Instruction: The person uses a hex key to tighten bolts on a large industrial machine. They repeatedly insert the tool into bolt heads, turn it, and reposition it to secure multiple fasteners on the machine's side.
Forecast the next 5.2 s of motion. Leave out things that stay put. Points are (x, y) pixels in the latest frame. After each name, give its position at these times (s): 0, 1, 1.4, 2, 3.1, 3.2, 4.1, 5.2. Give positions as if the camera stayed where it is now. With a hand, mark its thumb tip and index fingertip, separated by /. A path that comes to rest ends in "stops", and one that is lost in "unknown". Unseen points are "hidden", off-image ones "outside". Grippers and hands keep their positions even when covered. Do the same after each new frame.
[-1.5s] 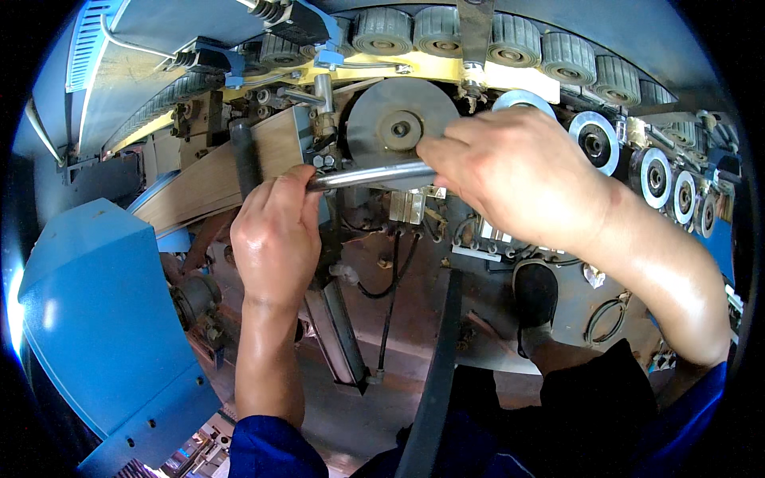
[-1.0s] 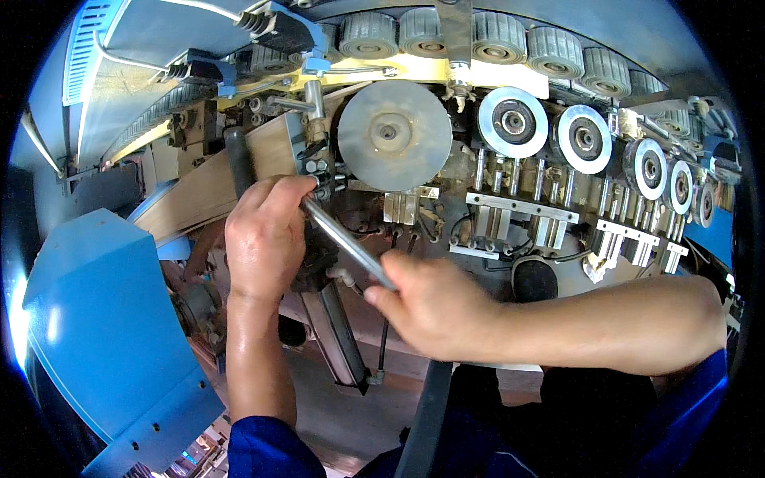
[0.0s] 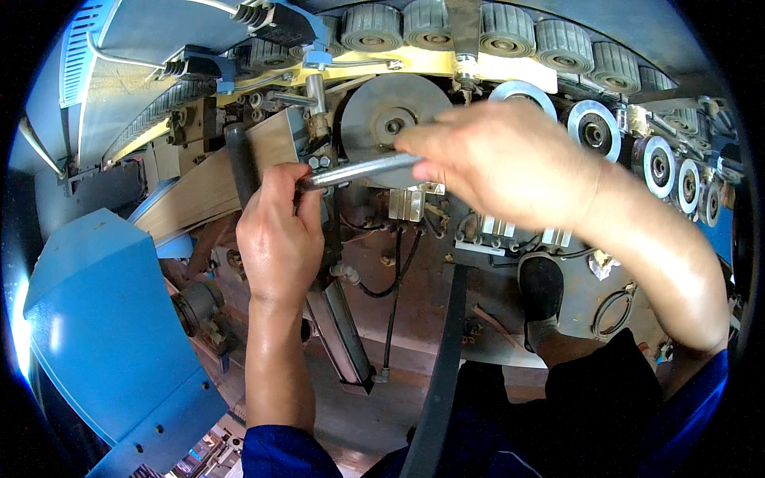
L-shaped steel socket wrench: (363, 170) (345, 228) (348, 179) (339, 186) (365, 188) (363, 204) (353, 245) (330, 246)
left hand: (305, 191)/(299, 172) (287, 207)/(279, 192) (296, 192)/(283, 177) (295, 194)/(279, 181) (305, 193)/(298, 176) (298, 199)/(302, 178) (312, 198)/(305, 188) (315, 190)/(314, 178)
right hand: (423, 171)/(437, 167) (398, 267)/(417, 257) (413, 182)/(421, 172) (400, 192)/(420, 178) (417, 202)/(431, 189) (409, 231)/(426, 218) (389, 292)/(412, 283) (338, 293)/(368, 293)

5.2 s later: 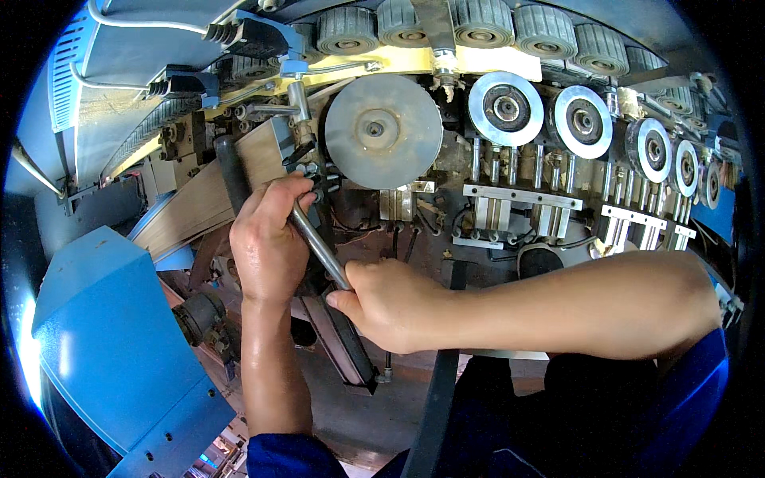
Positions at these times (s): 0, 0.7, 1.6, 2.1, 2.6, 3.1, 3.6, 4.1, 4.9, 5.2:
L-shaped steel socket wrench: (323, 251) (494, 308) (506, 288) (507, 289) (507, 289) (503, 289) (502, 291) (502, 290) (502, 289) (505, 310)
left hand: (305, 197)/(302, 186) (310, 215)/(291, 196) (341, 351)/(364, 350) (339, 347)/(365, 352) (340, 350)/(363, 354) (341, 341)/(313, 327) (311, 204)/(296, 196) (306, 176)/(288, 167) (306, 173)/(289, 170) (304, 187)/(287, 176)
right hand: (334, 297)/(364, 295) (521, 321)/(530, 307) (526, 301)/(536, 291) (526, 302)/(538, 292) (526, 302)/(536, 291) (524, 301)/(534, 291) (524, 304)/(534, 292) (527, 301)/(534, 291) (526, 301)/(535, 290) (527, 319)/(537, 307)

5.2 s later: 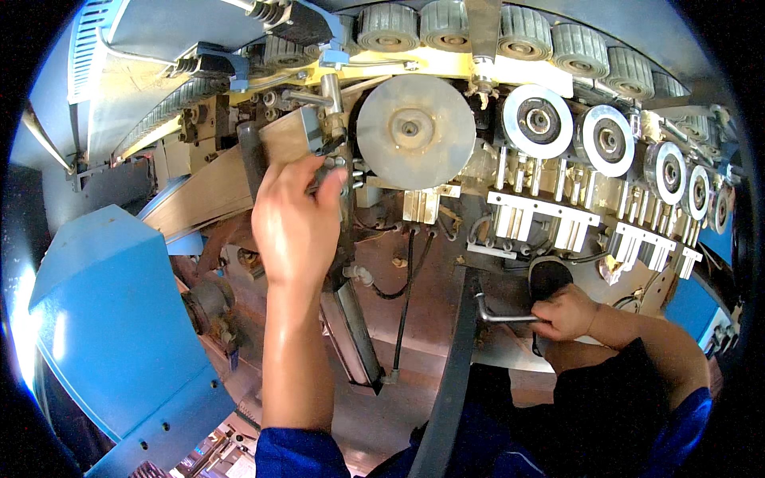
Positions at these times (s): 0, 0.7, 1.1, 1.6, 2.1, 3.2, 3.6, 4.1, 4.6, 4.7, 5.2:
L-shaped steel socket wrench: (513, 318) (376, 175) (374, 162) (378, 209) (350, 248) (385, 180) (355, 239) (383, 210) (486, 270) (501, 303) (514, 316)
left hand: (331, 177)/(314, 164) (326, 198)/(317, 178) (326, 189)/(321, 169) (315, 196)/(329, 171) (312, 198)/(332, 180) (323, 188)/(323, 167) (316, 195)/(334, 173) (310, 203)/(327, 174) (322, 190)/(307, 180) (324, 185)/(305, 179) (342, 177)/(325, 178)
right hand: (534, 328)/(545, 317) (434, 182)/(435, 161) (431, 156)/(422, 137) (415, 242)/(420, 211) (350, 292)/(370, 283) (433, 189)/(442, 175) (367, 280)/(382, 281) (422, 238)/(430, 231) (506, 296)/(538, 285) (518, 323)/(545, 310) (530, 325)/(544, 313)

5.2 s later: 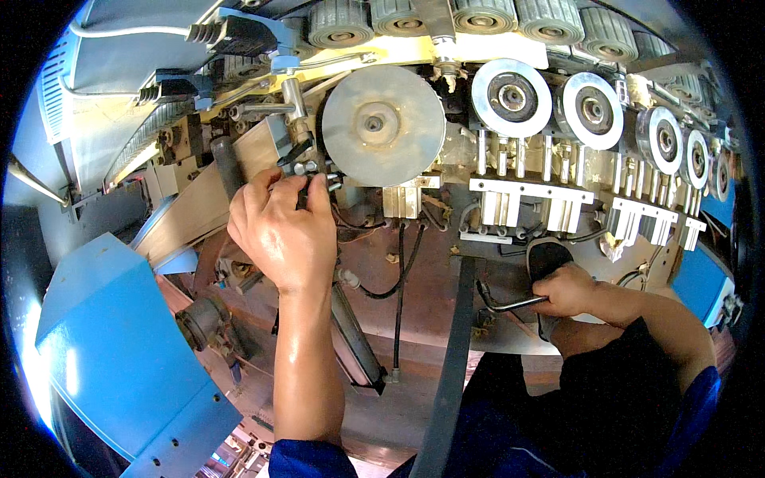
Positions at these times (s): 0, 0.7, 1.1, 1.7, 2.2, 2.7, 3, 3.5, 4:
L-shaped steel socket wrench: (516, 304) (518, 301) (516, 303) (497, 288) stops
left hand: (316, 184)/(298, 187) (313, 186)/(303, 180) (324, 230)/(306, 212) (381, 362)/(364, 348) stops
right hand: (533, 311)/(547, 297) (532, 310)/(547, 297) (536, 308)/(548, 295) (307, 198)/(312, 186) (300, 201)/(301, 194) (312, 195)/(317, 187) (314, 197)/(323, 190) (313, 198)/(323, 188) (304, 197)/(307, 191)

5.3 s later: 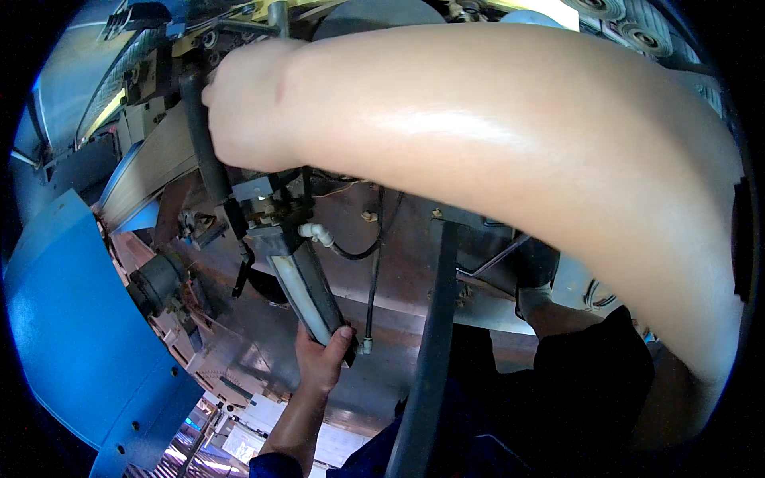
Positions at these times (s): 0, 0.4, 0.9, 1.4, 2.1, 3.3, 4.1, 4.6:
left hand: (346, 328)/(330, 315) (346, 329)/(329, 314) (345, 329)/(330, 315) (346, 329)/(329, 315) (344, 329)/(328, 316) (344, 328)/(329, 316) (299, 137)/(277, 125) (295, 127)/(279, 123)
right hand: (264, 140)/(259, 132) (261, 134)/(255, 131) (267, 137)/(260, 129) (270, 144)/(264, 136) (270, 133)/(258, 125) (272, 146)/(265, 136) (520, 302)/(541, 290) (508, 295)/(526, 283)

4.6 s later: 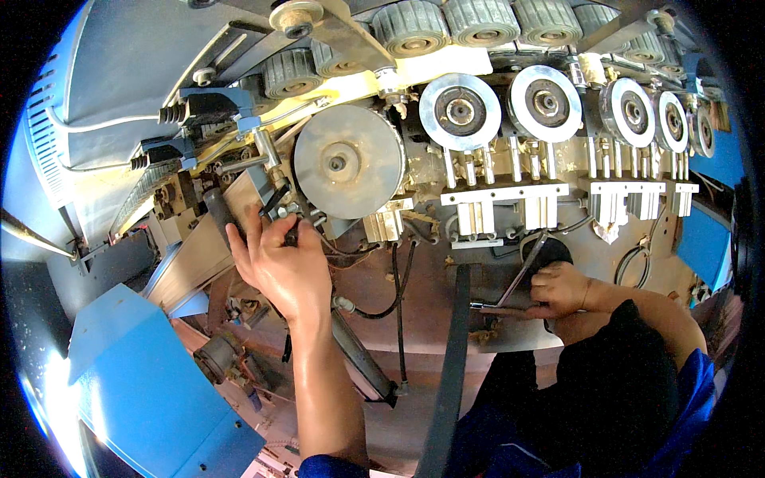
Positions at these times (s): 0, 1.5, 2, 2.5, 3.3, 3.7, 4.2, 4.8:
left hand: (301, 226)/(288, 225) (298, 226)/(290, 229) (302, 227)/(292, 226) (298, 229)/(290, 228) (305, 262)/(281, 250) (294, 247)/(281, 245) (300, 249)/(271, 237) (366, 371)/(364, 364)

